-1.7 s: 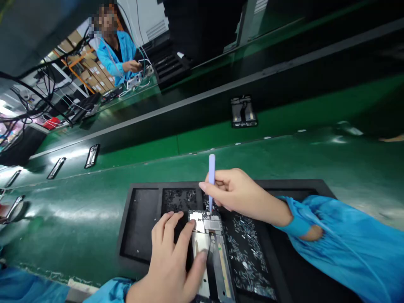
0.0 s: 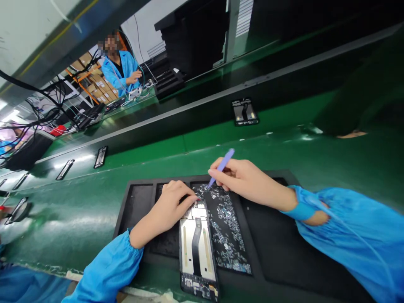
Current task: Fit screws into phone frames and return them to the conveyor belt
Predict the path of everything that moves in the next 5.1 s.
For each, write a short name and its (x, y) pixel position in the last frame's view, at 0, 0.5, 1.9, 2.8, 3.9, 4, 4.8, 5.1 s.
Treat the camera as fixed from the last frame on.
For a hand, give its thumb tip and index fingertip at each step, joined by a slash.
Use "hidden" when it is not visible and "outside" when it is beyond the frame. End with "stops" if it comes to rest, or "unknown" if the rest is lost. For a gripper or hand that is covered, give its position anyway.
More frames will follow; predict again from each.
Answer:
purple tweezers: (221, 167) (229, 215) (220, 174) (217, 176) (216, 172) (223, 158) (194, 181) (195, 187)
phone frame with black ribbon cable: (198, 248) (197, 243) (171, 139) stops
phone frame with black ribbon cable: (101, 157) (101, 157) (111, 153) (166, 215) (190, 232) (189, 230) (181, 220) (181, 219)
left hand: (194, 198)/(194, 202) (203, 258)/(180, 228) (115, 156)/(108, 157) (163, 228)/(143, 205) (206, 264)/(218, 241) (205, 260)/(218, 241) (208, 253)/(220, 243) (207, 252)/(220, 243)
right hand: (208, 172)/(212, 178) (214, 209)/(216, 213) (206, 177)/(214, 188) (200, 181)/(212, 191) (204, 173)/(217, 188) (202, 163)/(210, 179) (183, 190)/(182, 194) (184, 194)/(182, 195)

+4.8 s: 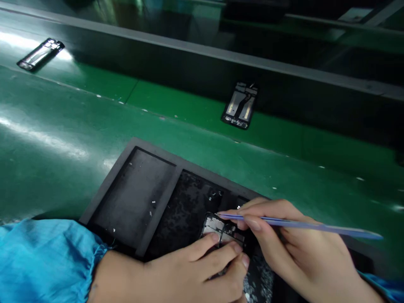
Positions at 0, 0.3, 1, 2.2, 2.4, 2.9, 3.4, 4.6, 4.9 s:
purple tweezers: (297, 225) (297, 239) (311, 238) (245, 210) (242, 210) (290, 226) (295, 253) hidden hidden
phone frame with black ribbon cable: (218, 259) (219, 260) (218, 259) (220, 266) (219, 266) (215, 268) (214, 268) (205, 278) (205, 278)
left hand: (225, 299)/(244, 289) (226, 299)/(242, 288) (225, 301)/(243, 287) outside/(244, 294) outside/(243, 291) outside/(244, 300) outside (253, 286)/(234, 263) outside
right hand: (244, 215)/(233, 214) (244, 224)/(232, 217) (254, 216)/(247, 211) (222, 208)/(216, 206) (219, 208)/(214, 208) (251, 219)/(252, 232) (252, 232)/(250, 248) unknown

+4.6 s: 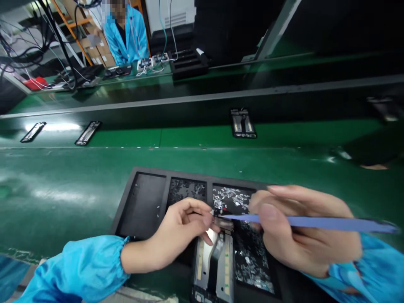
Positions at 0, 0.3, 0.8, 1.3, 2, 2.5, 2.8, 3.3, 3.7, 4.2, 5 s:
purple tweezers: (306, 222) (303, 236) (286, 218) (276, 212) (242, 189) (238, 188) (239, 189) (243, 187) (245, 185) (245, 182) (240, 186)
phone frame with black ribbon cable: (214, 259) (214, 259) (214, 259) (214, 259) (214, 259) (214, 259) (214, 253) (214, 252) (214, 250) (215, 251) (214, 263)
left hand: (214, 220)/(211, 219) (215, 220)/(226, 237) (214, 216)/(222, 228) (218, 212)/(219, 228) (205, 203)/(199, 199) (199, 209)/(203, 204) (202, 220)/(207, 209) (202, 218)/(207, 207) (202, 218)/(209, 205) (202, 220)/(208, 205) (213, 225)/(217, 207)
right hand: (252, 202)/(248, 179) (253, 214)/(253, 195) (251, 207)/(260, 186) (240, 203)/(248, 184) (227, 183)/(226, 176) (224, 182)/(223, 177) (224, 184)/(222, 182) (230, 180)/(227, 178) (232, 178)/(229, 176) (234, 174)/(230, 173) (237, 180)/(227, 171)

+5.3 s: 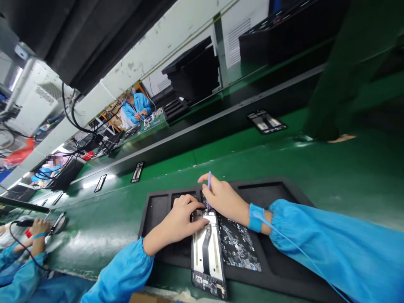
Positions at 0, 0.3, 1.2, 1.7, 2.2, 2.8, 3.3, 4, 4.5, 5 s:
purple tweezers: (209, 191) (211, 180) (231, 185) (225, 215) (226, 220) (221, 221) (219, 221) (204, 187) (196, 187) (214, 175)
phone frame with black ribbon cable: (208, 252) (205, 250) (203, 239) (185, 156) (214, 146) stops
phone frame with black ribbon cable: (137, 172) (137, 172) (137, 172) (137, 172) (137, 172) (136, 166) (161, 189) (211, 237) (222, 249) (216, 243)
left hand: (207, 222)/(206, 210) (212, 216)/(205, 213) (202, 239)/(174, 206) (185, 154)/(173, 139) (159, 161)/(144, 159) (156, 166)/(143, 161) unknown
right hand: (205, 186)/(199, 182) (201, 176)/(203, 169) (224, 188)/(219, 187) (227, 216)/(211, 202) (229, 222)/(213, 209) (227, 222)/(207, 207) (221, 221)/(207, 213) (193, 186)/(195, 194) (187, 190)/(189, 192) (200, 184)/(201, 185)

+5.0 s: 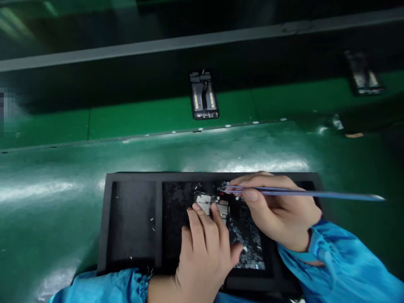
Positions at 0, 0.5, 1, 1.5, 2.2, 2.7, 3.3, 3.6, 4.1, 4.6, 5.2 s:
purple tweezers: (303, 194) (257, 184) (256, 182) (272, 169) (300, 163) (277, 181) (228, 184) (231, 189) (227, 191) (228, 191) (224, 194)
left hand: (238, 239)/(213, 208) (231, 235)/(213, 208) (228, 235)/(221, 206) (227, 236)/(218, 201) (223, 235)/(220, 198) (229, 254)/(217, 213) (256, 300)/(241, 237) (258, 299)/(240, 237) (257, 297)/(239, 236) (255, 295)/(241, 237) (254, 293)/(241, 238)
right hand: (236, 189)/(234, 189) (231, 183)/(235, 172) (234, 181)/(238, 177) (251, 166)/(251, 162) (265, 165)/(261, 170) (246, 180)/(238, 178) (208, 190)/(201, 190) (212, 191)/(205, 189) (210, 193)/(202, 192) stops

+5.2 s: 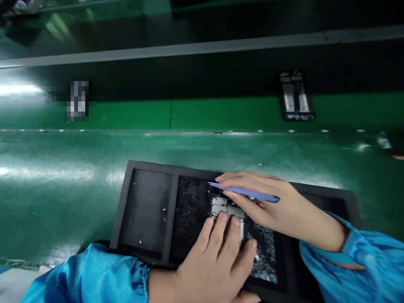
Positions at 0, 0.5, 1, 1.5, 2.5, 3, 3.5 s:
purple tweezers: (244, 192) (243, 190) (274, 185) (279, 188) (252, 196) (251, 198) (246, 197)
left hand: (263, 299)/(255, 241) (209, 206)/(210, 200) (210, 196)/(216, 191) (217, 196)/(218, 196) (170, 161)/(165, 169) stops
right hand: (229, 192)/(219, 188) (231, 190)/(220, 186) (250, 185)/(241, 186) (261, 184)/(247, 189) (236, 191)/(231, 194) (232, 195)/(228, 199) (228, 195)/(223, 197)

